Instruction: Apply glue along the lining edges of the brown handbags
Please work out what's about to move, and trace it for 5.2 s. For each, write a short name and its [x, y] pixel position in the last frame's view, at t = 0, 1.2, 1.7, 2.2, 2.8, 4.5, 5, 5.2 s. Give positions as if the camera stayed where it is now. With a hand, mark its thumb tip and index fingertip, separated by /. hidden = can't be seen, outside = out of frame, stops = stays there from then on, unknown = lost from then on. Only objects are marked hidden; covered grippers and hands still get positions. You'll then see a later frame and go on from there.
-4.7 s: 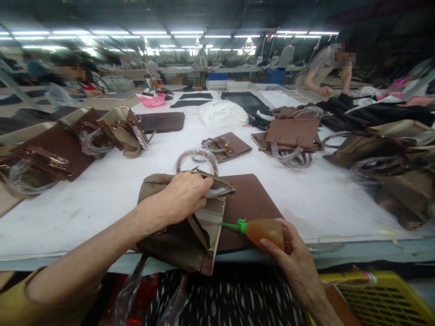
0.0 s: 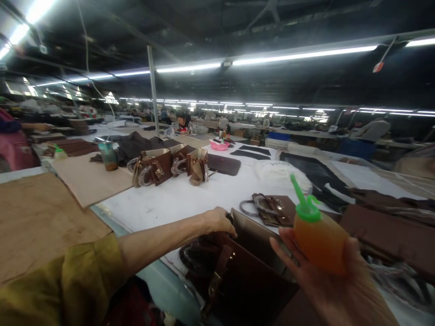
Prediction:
amber glue bottle with green nozzle: [319, 239] hidden hidden [398, 325] [345, 290] [338, 280] [326, 280] [322, 281]
brown handbag with olive lining: [238, 270] [223, 226] [232, 258] [210, 270] [206, 272] [215, 250] stops
left hand: [235, 238]/[226, 226] [232, 228]/[228, 223] [244, 206]/[242, 207] [248, 239]/[245, 237] [243, 247]/[244, 247] [247, 231]/[251, 229] [246, 234]/[248, 232] [246, 234]/[248, 231]

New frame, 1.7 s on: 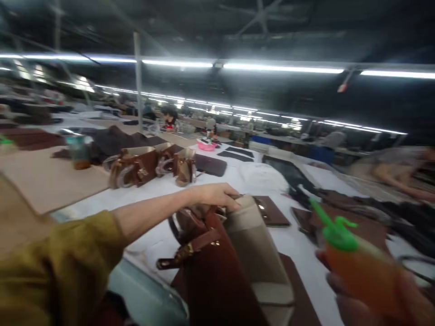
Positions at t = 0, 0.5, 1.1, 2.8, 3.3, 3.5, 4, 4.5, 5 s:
amber glue bottle with green nozzle: hidden [370, 313] [328, 285] [321, 276] [311, 276] [307, 277] [301, 292] [290, 306] [281, 320]
brown handbag with olive lining: [228, 263] [205, 277] [200, 279] [209, 255] [211, 252] [211, 254] stops
left hand: [239, 210]/[236, 210] [242, 242]/[239, 240] [237, 250]/[237, 249] [241, 234]/[243, 231] [239, 237]/[241, 234] [238, 236]/[240, 234] [238, 239]/[240, 237] [239, 243]/[240, 239] [238, 249]/[239, 246]

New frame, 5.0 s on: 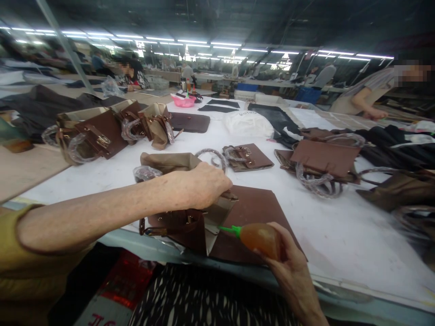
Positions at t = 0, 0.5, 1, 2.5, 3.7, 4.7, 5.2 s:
amber glue bottle with green nozzle: [259, 240] [257, 243] [257, 248] [254, 203] [252, 218] [251, 220] [254, 228]
brown handbag with olive lining: [185, 210] [167, 214] [161, 229] [174, 208] [173, 216] [172, 221] [172, 221]
left hand: [215, 197]/[218, 193] [197, 228]/[211, 219] [189, 240]/[205, 228] [201, 208]/[209, 202] [202, 215]/[208, 211] [203, 219]/[207, 216] [203, 220]/[207, 217]
right hand: [257, 246]/[268, 225] [260, 244]/[267, 229] [258, 251]/[266, 234] [255, 206]/[265, 195] [254, 216]/[258, 209] [254, 217]/[258, 211] [255, 223]/[258, 216]

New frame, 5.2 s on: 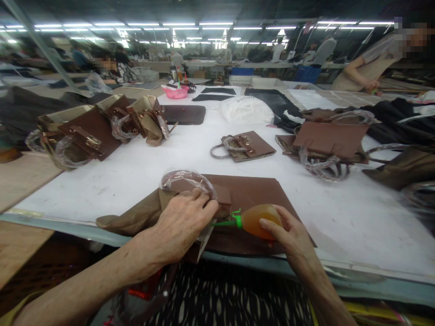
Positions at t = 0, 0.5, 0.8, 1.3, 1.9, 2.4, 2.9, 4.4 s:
amber glue bottle with green nozzle: [260, 221] [256, 211] [258, 222] [259, 235] [258, 243] [262, 252] [259, 253] [260, 232]
right hand: [261, 216]/[263, 208] [254, 212]/[265, 200] [259, 218]/[264, 207] [261, 231]/[261, 220] [261, 240]/[260, 229] [265, 247]/[260, 240] [263, 245]/[256, 242] [260, 233]/[270, 217]

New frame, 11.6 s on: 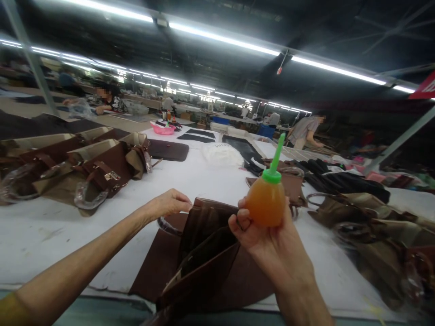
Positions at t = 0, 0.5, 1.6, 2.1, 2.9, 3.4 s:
amber glue bottle with green nozzle: [266, 198] [255, 208] [257, 214] [257, 217] [247, 225] [268, 223]
left hand: [193, 208]/[190, 213] [181, 215]/[191, 199] [144, 259]/[185, 251] unknown
right hand: [278, 196]/[254, 193] [268, 203]/[248, 204] [270, 206]/[252, 205] [270, 209]/[250, 209] [258, 213]/[239, 217] [279, 212]/[256, 217]

